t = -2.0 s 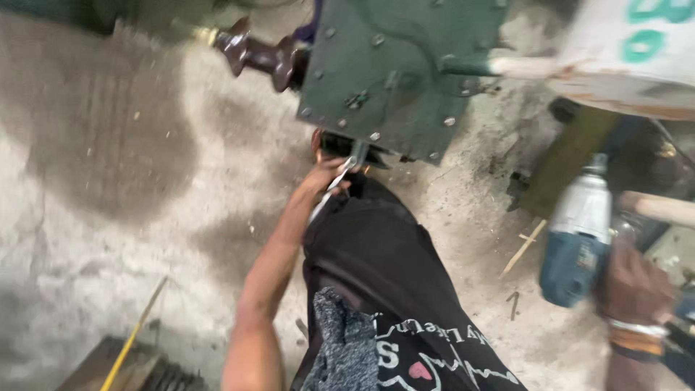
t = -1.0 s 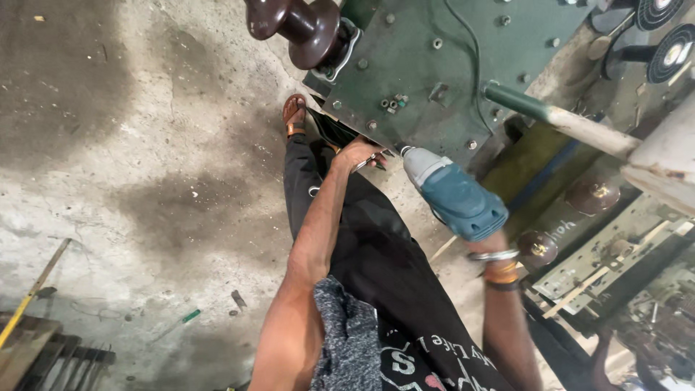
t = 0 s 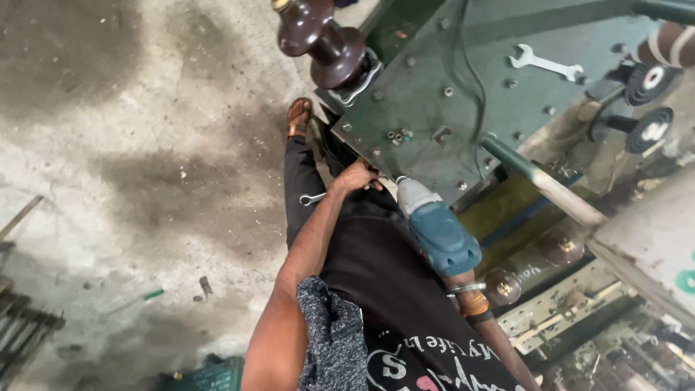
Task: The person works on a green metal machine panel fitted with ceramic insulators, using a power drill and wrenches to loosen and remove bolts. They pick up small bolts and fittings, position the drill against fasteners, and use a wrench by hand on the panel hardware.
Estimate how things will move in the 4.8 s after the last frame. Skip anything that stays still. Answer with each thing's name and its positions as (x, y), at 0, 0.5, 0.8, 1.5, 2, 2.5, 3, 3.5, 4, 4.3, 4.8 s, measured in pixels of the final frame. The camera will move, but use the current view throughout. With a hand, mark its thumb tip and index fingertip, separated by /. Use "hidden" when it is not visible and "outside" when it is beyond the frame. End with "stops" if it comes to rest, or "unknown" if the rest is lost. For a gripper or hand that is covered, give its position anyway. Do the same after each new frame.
blue and silver power drill: (435, 226) (435, 226) (434, 221) (466, 252) (461, 245) (467, 244) (489, 226) (464, 242) (462, 242) (467, 242) (452, 246)
silver ring spanner: (339, 190) (338, 185) (339, 178) (326, 187) (364, 203) (366, 203) (363, 201) stops
left hand: (394, 171)/(395, 163) (390, 174)/(398, 160) (392, 168)/(401, 163) (378, 187)/(390, 179) (416, 185)/(417, 177) (417, 189)/(417, 184) (412, 187)/(419, 182) (413, 191)/(418, 181) (412, 190)/(416, 183) (413, 188)/(415, 184) (419, 183)/(420, 180)
right hand: (426, 239)/(427, 224) (430, 250)/(431, 232) (437, 243)/(438, 223) (458, 277)/(459, 257) (450, 265)/(452, 245) (454, 264)/(455, 243) (465, 252)/(462, 238) (457, 259)/(456, 243) (464, 260)/(463, 244) (463, 268)/(463, 248) (467, 263)/(468, 246)

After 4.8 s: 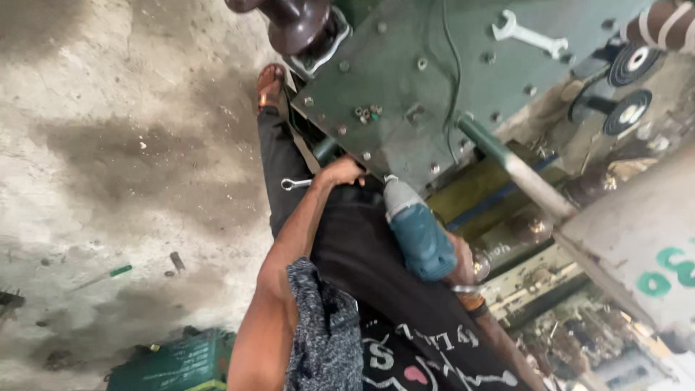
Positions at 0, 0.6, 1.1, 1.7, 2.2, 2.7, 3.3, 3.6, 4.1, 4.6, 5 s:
blue and silver power drill: (417, 230) (462, 236) (465, 226) (476, 215) (476, 199) (488, 193) (484, 208) (485, 209) (476, 214) (478, 208) (484, 201)
silver ring spanner: (325, 178) (318, 180) (341, 219) (370, 209) (377, 202) (375, 199) (379, 199) (380, 202) (375, 204) stops
left hand: (384, 165)/(386, 162) (374, 163)/(374, 149) (365, 200)/(377, 178) (400, 179)/(405, 167) (405, 169)/(409, 162) (406, 172)/(411, 166) (406, 170)/(411, 167) (408, 170)/(413, 168) (403, 173)/(410, 163) stops
right hand: (430, 248)/(432, 231) (450, 258)/(450, 243) (452, 255)/(455, 239) (488, 217)/(478, 197) (475, 217)/(461, 206) (484, 223)/(474, 206) (478, 237)/(468, 217) (477, 237)/(467, 217) (485, 236)/(475, 216) (489, 230)/(479, 210) (498, 226)/(487, 206)

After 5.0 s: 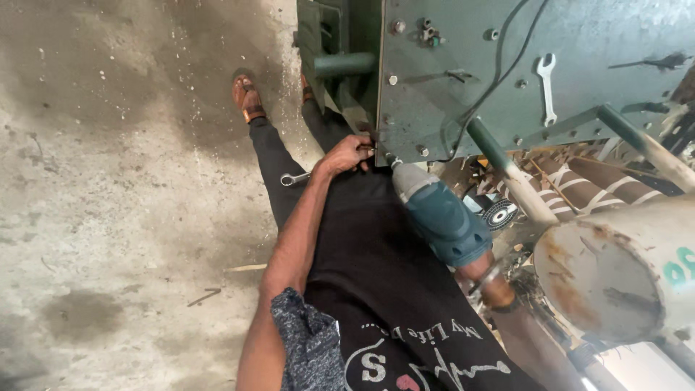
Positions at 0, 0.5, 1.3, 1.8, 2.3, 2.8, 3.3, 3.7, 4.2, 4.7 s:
blue and silver power drill: (440, 214) (487, 213) (487, 210) (486, 208) (499, 201) (497, 202) (483, 211) (485, 205) (490, 205) (493, 202)
silver ring spanner: (327, 167) (326, 183) (381, 189) (384, 189) (384, 190) (384, 183) (358, 181) stops
left hand: (381, 150)/(389, 144) (374, 156)/(383, 154) (413, 153)/(417, 151) (415, 148)/(420, 148) (415, 144)/(421, 144) (412, 152)/(416, 144) (411, 154)/(415, 144) (404, 162)/(413, 150) (384, 171)/(383, 176) (383, 169)/(384, 173)
right hand: (438, 244)/(440, 220) (465, 241)/(465, 217) (470, 227)/(470, 204) (470, 226)/(469, 203) (467, 228)/(470, 206) (467, 228)/(468, 204) (465, 227)/(468, 207) (463, 232)/(467, 210) (467, 233)/(471, 207) (466, 229)/(470, 197)

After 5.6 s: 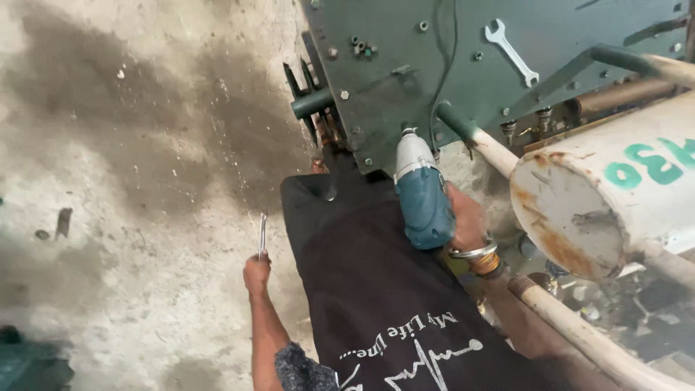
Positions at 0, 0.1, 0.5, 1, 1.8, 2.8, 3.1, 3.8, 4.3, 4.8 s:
blue and silver power drill: (420, 192) (423, 184) (472, 225) (512, 211) (530, 173) (572, 211) (518, 95) (525, 110) (541, 109) (553, 92)
silver ring spanner: (263, 239) (254, 240) (239, 202) (240, 225) (313, 274) (318, 263) (325, 254) (365, 246) (451, 214) (482, 173)
left hand: (270, 239)/(273, 254) (262, 244)/(268, 258) (244, 210)/(246, 222) (251, 231)/(261, 239) (321, 278)/(331, 282) (325, 270)/(332, 276) (331, 262)/(338, 269) (370, 257)/(374, 245) (465, 173)/(467, 146) (473, 123)/(473, 117)
right hand: (430, 209)/(434, 184) (431, 203)/(437, 181) (450, 248)/(451, 224) (511, 195)/(510, 176) (527, 180)/(518, 162) (598, 129)/(605, 95) (588, 127)/(589, 92) (558, 148)/(544, 116) (565, 150)/(545, 124) (569, 136)/(541, 122)

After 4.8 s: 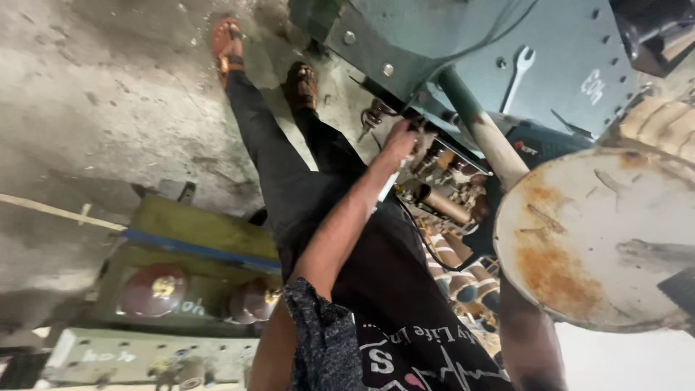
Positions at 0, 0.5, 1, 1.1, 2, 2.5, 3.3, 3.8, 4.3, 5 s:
blue and silver power drill: (529, 150) (523, 142) (523, 142) (523, 142) (522, 136) (521, 137) (529, 132) (523, 144) (518, 155) (524, 156)
silver ring spanner: (393, 177) (388, 163) (383, 150) (391, 160) (386, 150) (385, 145) (387, 142) (386, 140) (386, 136) (416, 154)
left hand: (427, 128)/(430, 124) (438, 105)/(442, 111) (435, 106)/(430, 120) (434, 106)/(430, 112) (431, 107)/(428, 113) (429, 114)/(433, 98) (418, 118)/(423, 127) (416, 116)/(417, 127) (407, 124)/(411, 125) (441, 134)/(446, 124)
right hand: (509, 194)/(491, 168) (515, 176)/(492, 153) (514, 179)/(493, 155) (513, 179)/(493, 155) (510, 179)/(490, 153) (519, 183)/(498, 157) (528, 171)/(492, 150) (557, 186)/(508, 164) (568, 200)/(539, 180) (568, 192)/(532, 179)

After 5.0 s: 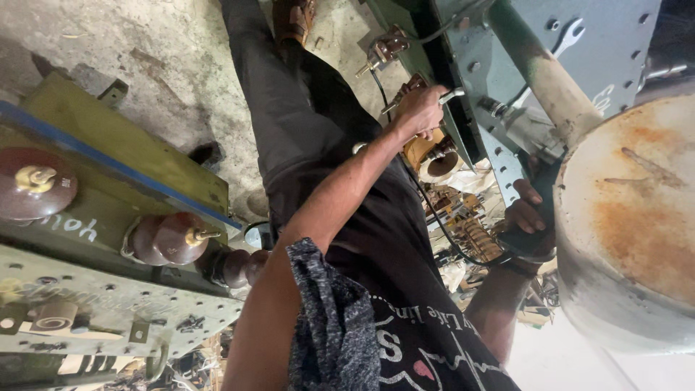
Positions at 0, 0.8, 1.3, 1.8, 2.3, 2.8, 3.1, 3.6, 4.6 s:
blue and silver power drill: (534, 143) (534, 145) (534, 143) (534, 144) (532, 140) (530, 139) (527, 137) (524, 132) (524, 171)
left hand: (442, 106)/(450, 97) (455, 102)/(454, 112) (459, 100)/(458, 111) (456, 100)/(455, 109) (450, 105)/(453, 109) (437, 107)/(434, 111) (428, 108)/(426, 117) (432, 103)/(426, 110) (431, 127)/(431, 124)
right hand: (567, 195)/(535, 171) (552, 191)/(527, 162) (541, 192)/(535, 162) (536, 193)/(531, 164) (535, 192)/(533, 160) (534, 193)/(532, 163) (536, 190)/(528, 162) (553, 181)/(525, 154) (560, 220)/(542, 208)

